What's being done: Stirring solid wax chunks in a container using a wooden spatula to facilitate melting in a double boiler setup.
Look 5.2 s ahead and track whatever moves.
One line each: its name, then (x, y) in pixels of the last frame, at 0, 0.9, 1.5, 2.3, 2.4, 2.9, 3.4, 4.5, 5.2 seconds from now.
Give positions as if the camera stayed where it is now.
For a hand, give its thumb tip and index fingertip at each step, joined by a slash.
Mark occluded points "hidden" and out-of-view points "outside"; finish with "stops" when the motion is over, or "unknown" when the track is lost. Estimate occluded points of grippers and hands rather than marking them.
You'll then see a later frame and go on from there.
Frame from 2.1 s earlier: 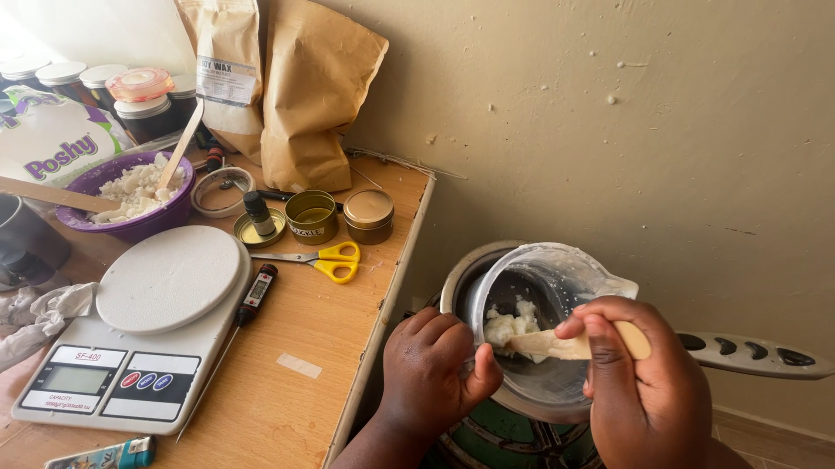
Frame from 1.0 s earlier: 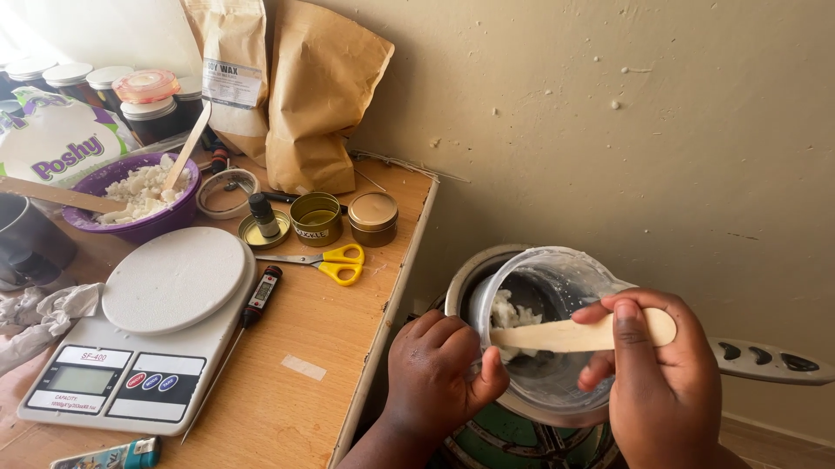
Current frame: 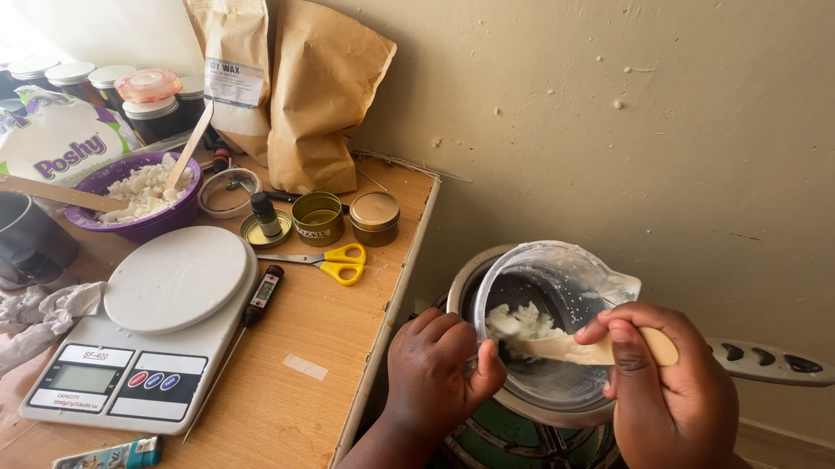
clear plastic measuring jug: (553, 322) (525, 304) (523, 307) (526, 317) (525, 317) (526, 317) (527, 318) (527, 317) (544, 322)
flat wooden spatula: (591, 348) (596, 308) (600, 310) (601, 313) (600, 313) (600, 313) (600, 312) (600, 313) (622, 327)
left hand: (491, 338)/(457, 365) (462, 312)/(441, 351) (459, 307)/(446, 307) (462, 304)/(461, 291) (462, 303)/(460, 290) (461, 304)/(461, 290) (458, 303)/(460, 298) (460, 305)/(458, 306) (475, 322)/(465, 317)
right hand: (627, 323)/(605, 322) (594, 306)/(588, 259) (594, 308)/(587, 265) (599, 312)/(585, 278) (599, 312)/(586, 278) (600, 309)/(585, 278) (599, 311)/(586, 278) (598, 309)/(585, 278) (649, 303)/(629, 274)

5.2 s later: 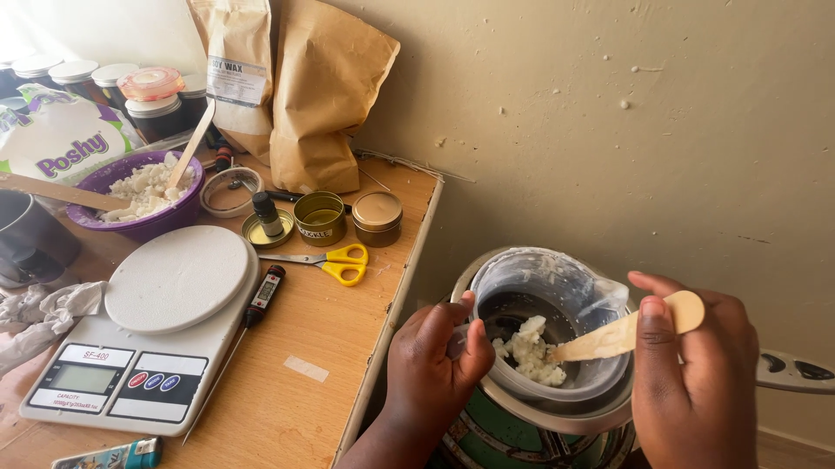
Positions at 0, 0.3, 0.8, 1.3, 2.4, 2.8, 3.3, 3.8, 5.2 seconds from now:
flat wooden spatula: (629, 331) (645, 325) (612, 299) (625, 313) (598, 326) (612, 341) (593, 329) (578, 351) (582, 347)
left hand: (479, 324)/(468, 319) (482, 328)/(472, 324) (482, 330)/(473, 328) (488, 336)/(478, 316) (494, 343)/(472, 318) (494, 342)/(476, 307) (492, 341)/(477, 310) (495, 343)/(479, 310) (490, 339)/(478, 303)
right hand: (657, 307)/(637, 277) (679, 297)/(668, 281) (638, 288)/(616, 277) (664, 303)/(647, 290) (632, 318)/(619, 304) (645, 319)/(624, 311) (602, 330)/(584, 317) (599, 337)/(575, 331) (591, 353)/(574, 335)

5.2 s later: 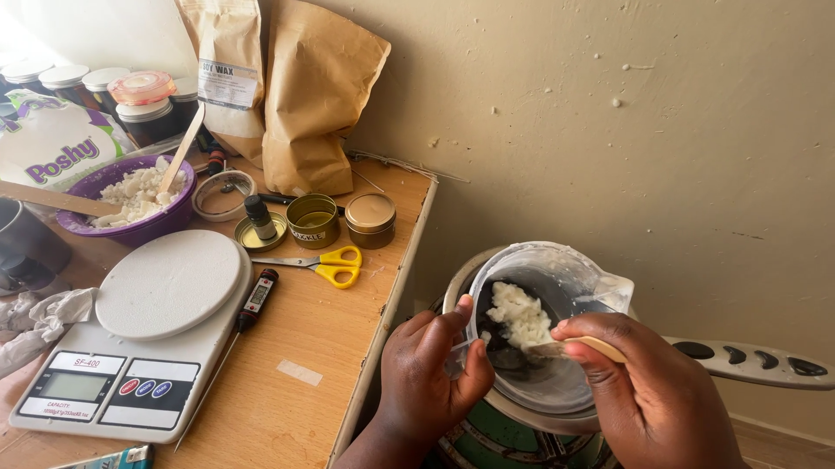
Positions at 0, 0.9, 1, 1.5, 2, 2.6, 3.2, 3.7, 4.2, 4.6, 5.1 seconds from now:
flat wooden spatula: (574, 348) (618, 337) (634, 340) (579, 345) (608, 348) (588, 340) (597, 336) (600, 347) (611, 352) (581, 359) (606, 340)
right hand: (583, 353)/(566, 336) (664, 317)/(641, 313) (686, 318)/(664, 312) (611, 327)/(588, 322) (638, 335)/(622, 327) (605, 342)/(589, 329) (638, 331)/(628, 323) (637, 333)/(624, 327) (642, 348)/(623, 335) (602, 347)/(584, 338) (637, 340)/(622, 330)

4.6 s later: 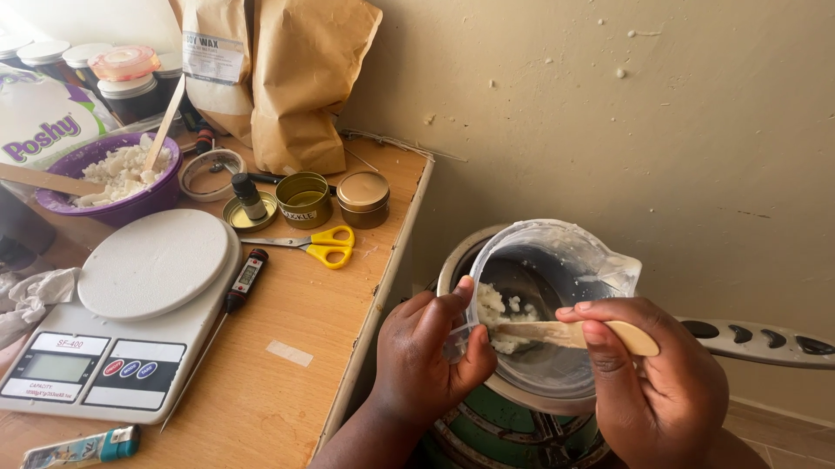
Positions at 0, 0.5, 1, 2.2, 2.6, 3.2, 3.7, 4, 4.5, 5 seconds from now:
flat wooden spatula: (577, 335) (604, 315) (560, 328) (564, 339) (573, 323) (577, 328) (600, 317) (568, 336) (584, 326) (586, 345)
right hand: (600, 322)/(580, 313) (636, 313)/(620, 304) (585, 322)/(568, 312) (578, 321)/(565, 313) (587, 320)/(575, 317) (604, 315)/(598, 304) (619, 322)/(609, 311) (581, 327)/(568, 318) (591, 320)/(577, 315) (613, 333)/(608, 317)

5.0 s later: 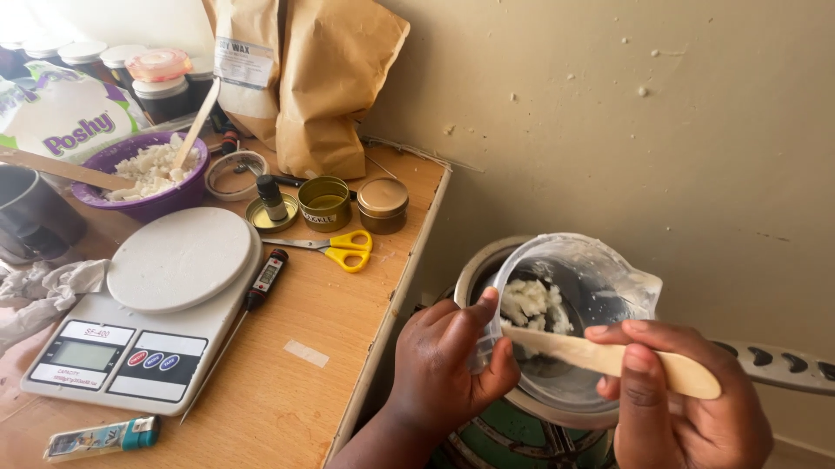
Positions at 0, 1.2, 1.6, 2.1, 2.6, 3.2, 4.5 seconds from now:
flat wooden spatula: (609, 358) (581, 328) (602, 347) (610, 341) (643, 333) (619, 334) (609, 325)
right hand: (637, 348)/(632, 332) (594, 338)/(578, 320) (631, 330)/(610, 320) (624, 333)/(615, 325) (676, 329)/(664, 323) (636, 336)/(624, 332) (623, 329)/(608, 318)

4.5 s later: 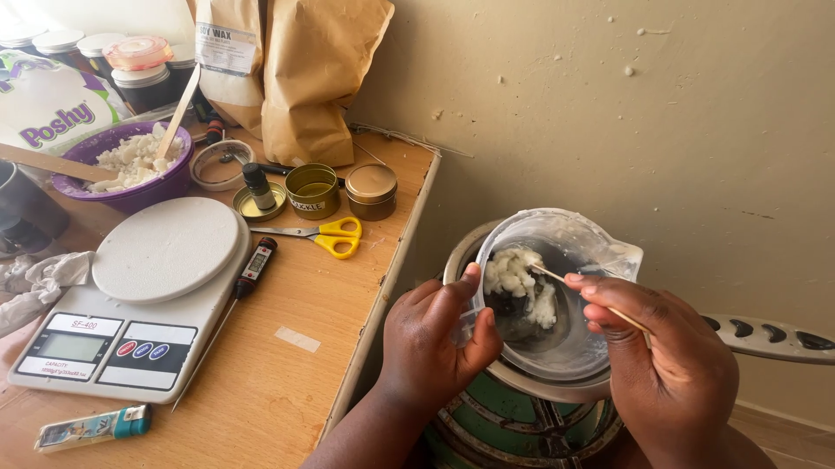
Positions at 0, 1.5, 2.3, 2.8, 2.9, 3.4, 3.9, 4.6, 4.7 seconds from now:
flat wooden spatula: (591, 298) (587, 319) (592, 327) (599, 299) (587, 312) (602, 321) (603, 306) (598, 305) (600, 296)
right hand: (605, 302)/(590, 291) (615, 298)/(599, 298) (616, 305)/(604, 299) (627, 298)/(614, 290) (622, 296)/(604, 293) (617, 306)/(607, 302) (630, 298)/(616, 295) (626, 312)/(598, 302) (629, 301)/(618, 289)

